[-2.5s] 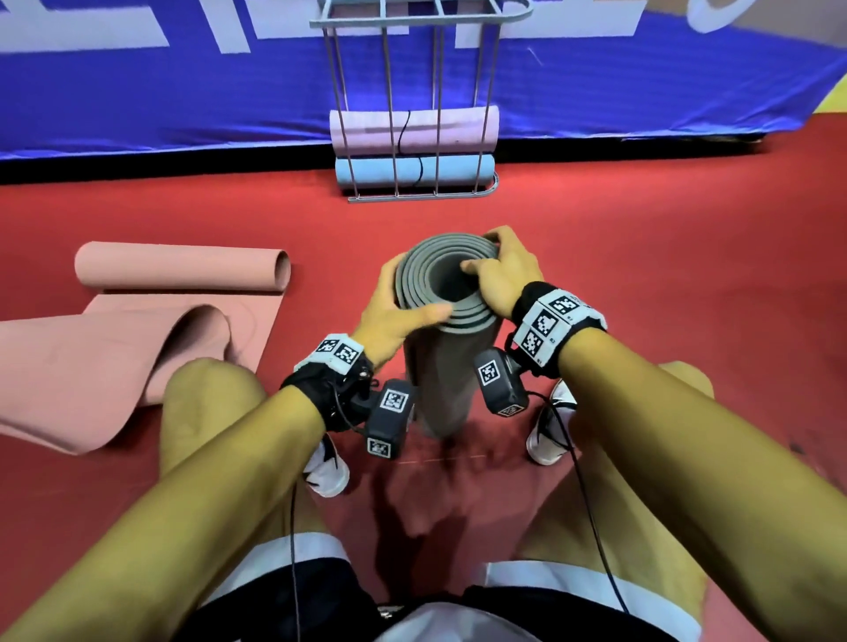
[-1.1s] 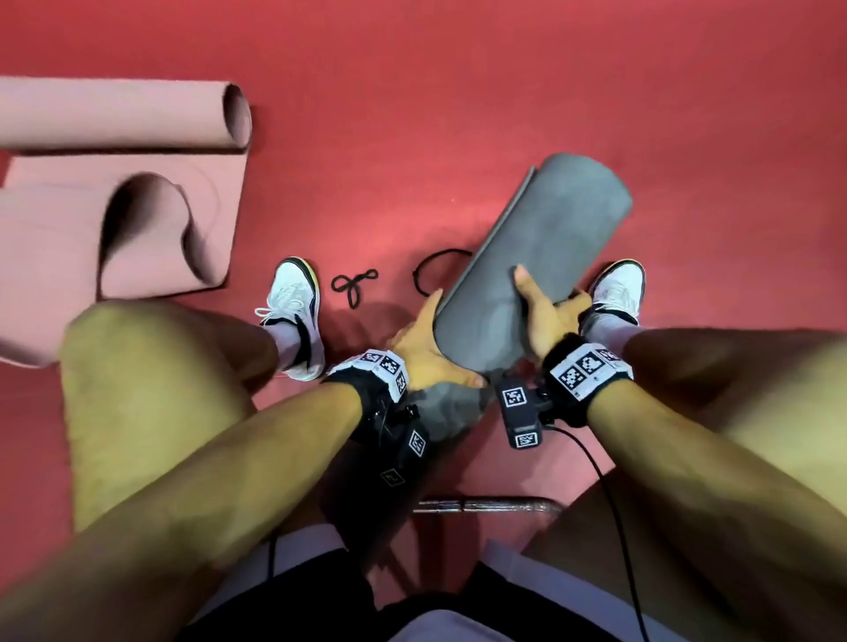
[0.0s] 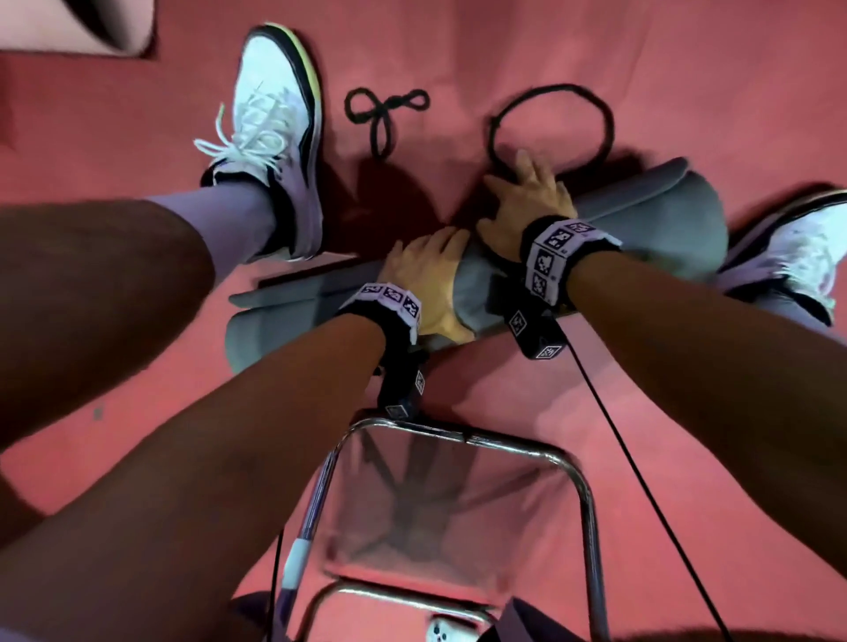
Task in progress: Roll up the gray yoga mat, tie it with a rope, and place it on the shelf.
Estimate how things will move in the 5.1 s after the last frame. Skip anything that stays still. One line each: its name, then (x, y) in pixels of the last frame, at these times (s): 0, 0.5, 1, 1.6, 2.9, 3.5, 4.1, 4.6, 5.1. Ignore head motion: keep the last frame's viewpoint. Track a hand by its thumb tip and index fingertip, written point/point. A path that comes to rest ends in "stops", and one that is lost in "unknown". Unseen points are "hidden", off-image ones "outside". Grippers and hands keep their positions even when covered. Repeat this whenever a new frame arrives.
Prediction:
gray yoga mat: (479, 275) (480, 268) (542, 222) hidden hidden hidden hidden hidden hidden
black rope loop: (551, 130) (551, 125) outside hidden hidden hidden hidden hidden hidden
left hand: (474, 344)/(459, 237) (474, 333)/(467, 215) (526, 331)/(488, 142) unknown
right hand: (479, 223)/(487, 178) (481, 209)/(506, 178) outside unknown

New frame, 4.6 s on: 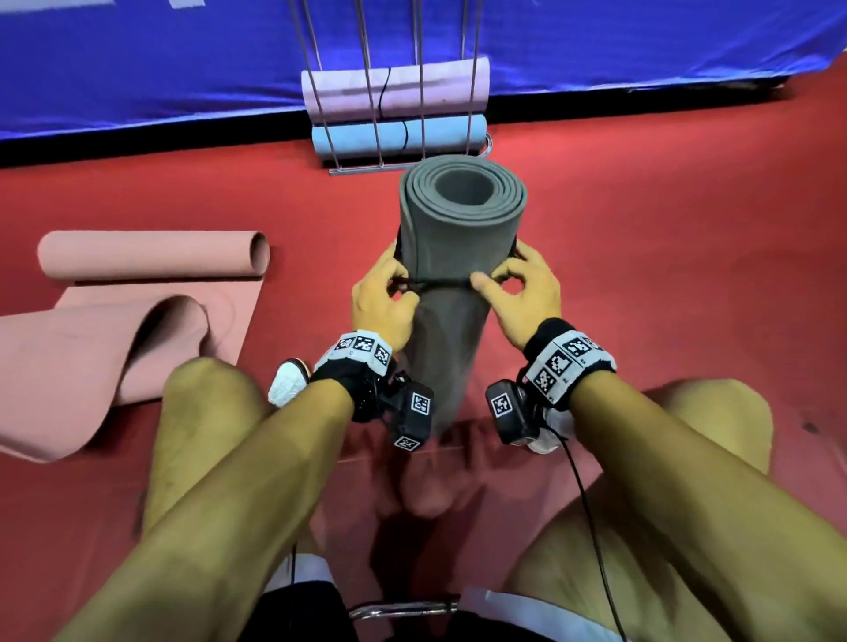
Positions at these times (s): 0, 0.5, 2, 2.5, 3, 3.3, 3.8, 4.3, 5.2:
gray yoga mat: (453, 291) (420, 322) (416, 312) (428, 323) (374, 271) (284, 200) (315, 199) (361, 251) (374, 237)
black rope loop: (447, 282) (419, 341) (420, 387) (422, 398) (390, 374) (337, 262) (302, 206) (296, 251) (356, 244)
left hand: (411, 298)/(407, 291) (349, 274)/(358, 271) (370, 369)/(362, 366) (371, 371)/(363, 362) (394, 332)/(341, 290) (272, 169)/(244, 193) (173, 133)/(255, 193) (283, 208)/(270, 208) (316, 330)/(289, 162)
right hand: (474, 275)/(488, 294) (484, 258)/(477, 279) unknown

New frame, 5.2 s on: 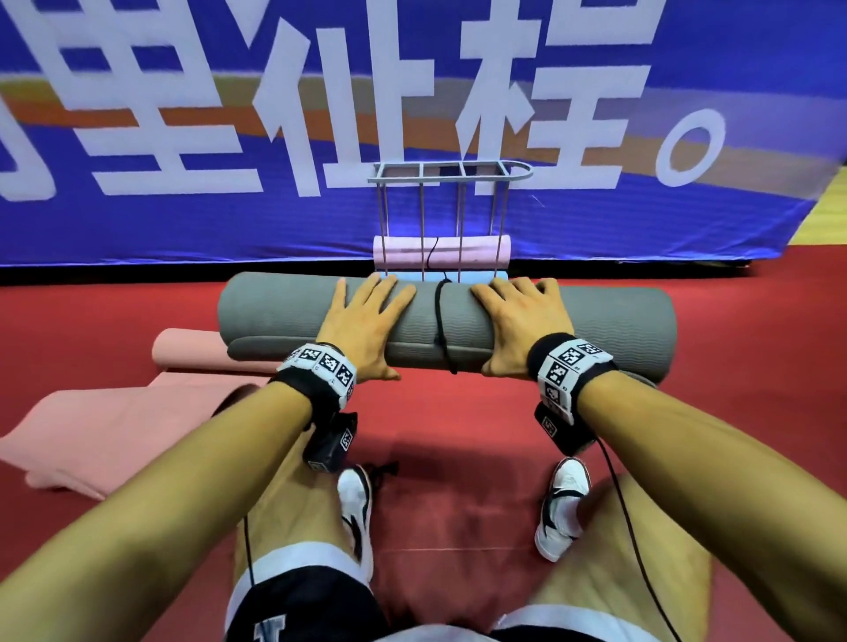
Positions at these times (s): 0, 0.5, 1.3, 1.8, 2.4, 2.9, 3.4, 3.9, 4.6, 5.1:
gray yoga mat: (447, 326) (438, 314) (444, 127) (448, 60) (522, 92) (558, 134) (579, 143) (614, 176) (553, 226) (500, 245)
black rope loop: (441, 326) (447, 307) (452, 36) outside (549, 5) (579, 80) (594, 106) (622, 150) (566, 208) (546, 213)
left hand: (403, 380)/(407, 285) (453, 346)/(455, 257) (445, 49)/(435, 30) outside (508, 48)/outside (551, 101)/(539, 79) (576, 118)/(562, 108) (615, 161)/(593, 154) (552, 218)/(546, 198) (524, 238)/(515, 215)
right hand: (485, 373)/(480, 299) (473, 336)/(472, 277) (507, 44)/(477, 20) outside (596, 25)/outside (614, 87)/(592, 72) (626, 109)/(600, 101) (652, 147)/(625, 142) (581, 214)/(572, 197) (529, 233)/(524, 221)

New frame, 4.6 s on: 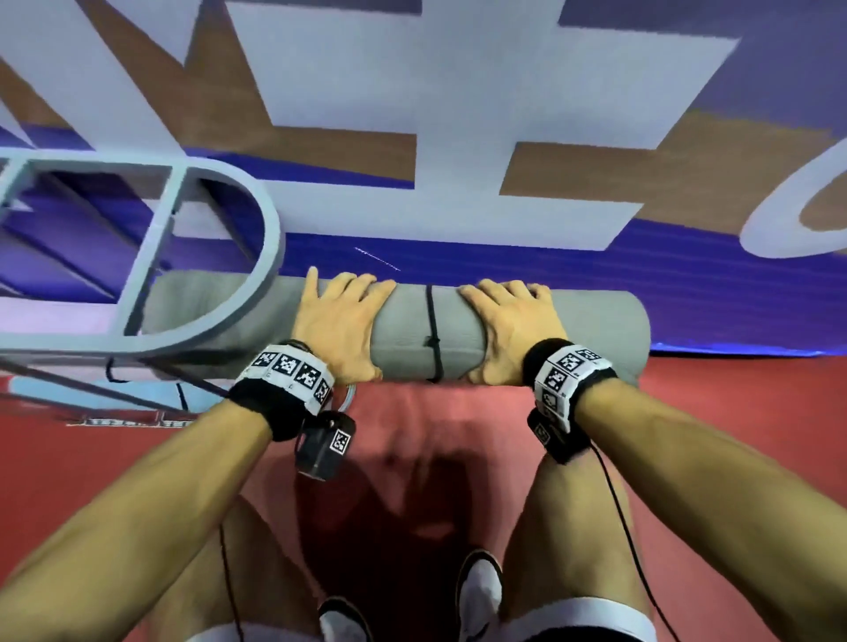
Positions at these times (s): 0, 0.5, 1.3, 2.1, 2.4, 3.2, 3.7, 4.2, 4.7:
gray yoga mat: (417, 331) (305, 334) (301, 343) (144, 346) (155, 344) (109, 343) stops
black rope loop: (433, 335) (377, 336) (294, 337) (123, 362) (136, 363) (82, 359) (75, 351) stops
left hand: (380, 377)/(386, 283) (323, 386)/(310, 303) (340, 404)/(281, 356) (288, 368)/(317, 370) (299, 376)/(319, 389) (263, 397)/(275, 397) (286, 412)/(278, 415) outside unknown
right hand: (464, 382)/(464, 289) (328, 384)/(335, 318) (413, 406)/(429, 332) (268, 358)/(300, 303) (318, 357)/(343, 356) (264, 364)/(296, 384) (286, 386)/(312, 396) outside unknown

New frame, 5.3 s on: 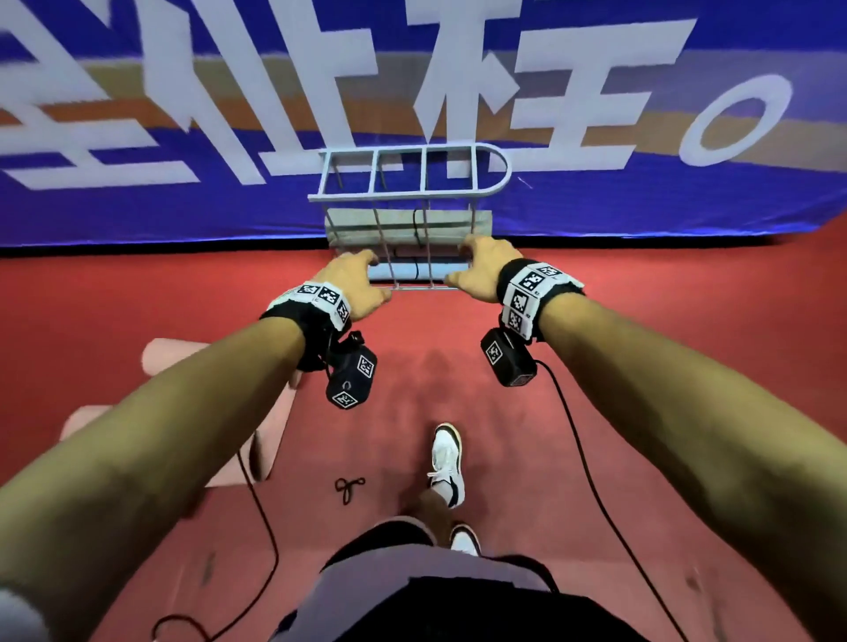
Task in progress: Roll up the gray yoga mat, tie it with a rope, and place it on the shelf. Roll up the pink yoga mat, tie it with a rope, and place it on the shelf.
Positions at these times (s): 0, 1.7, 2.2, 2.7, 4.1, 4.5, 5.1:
pink yoga mat: (185, 404) (185, 404) (185, 404) (138, 459) (230, 292) (297, 368) (326, 541)
left hand: (388, 289)/(372, 259) (30, 492)/(27, 487) unknown
right hand: (446, 275)/(460, 252) (66, 485)/(74, 479) (162, 507)/(158, 507) (163, 496)/(196, 513) (341, 312)/(365, 243) (392, 391)/(434, 375) (380, 549)/(392, 501)

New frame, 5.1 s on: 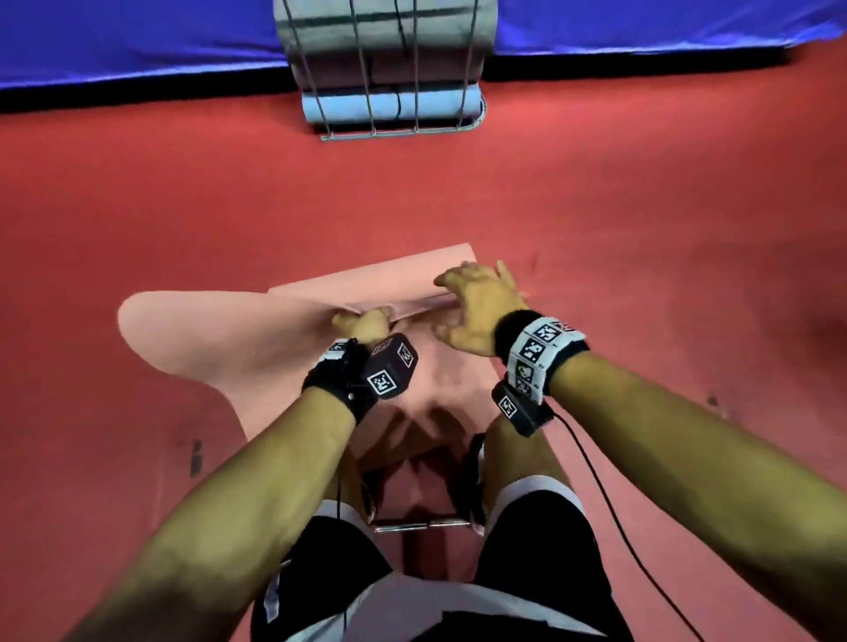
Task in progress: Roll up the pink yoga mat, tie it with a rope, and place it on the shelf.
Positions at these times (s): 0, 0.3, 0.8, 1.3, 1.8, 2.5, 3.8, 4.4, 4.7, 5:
pink yoga mat: (357, 338) (390, 356) (379, 390) (371, 432) (366, 420) (373, 421) (384, 378) (381, 431) stops
left hand: (396, 313)/(388, 311) (398, 324)/(389, 322) (371, 419)/(351, 378) (408, 437)/(396, 413) (381, 431)/(349, 396) (397, 431)/(368, 415) (358, 397)/(366, 375) (375, 445)/(385, 438) (387, 470)/(393, 439) (383, 458)/(391, 430)
right hand: (436, 328)/(441, 279) (421, 330)/(420, 319) (457, 408)/(451, 404) (422, 442)/(416, 396) (404, 413)/(415, 383) (413, 404)/(435, 407) (407, 416)/(404, 375) (418, 444)/(424, 413) (422, 463)/(420, 435) (423, 466)/(414, 443)

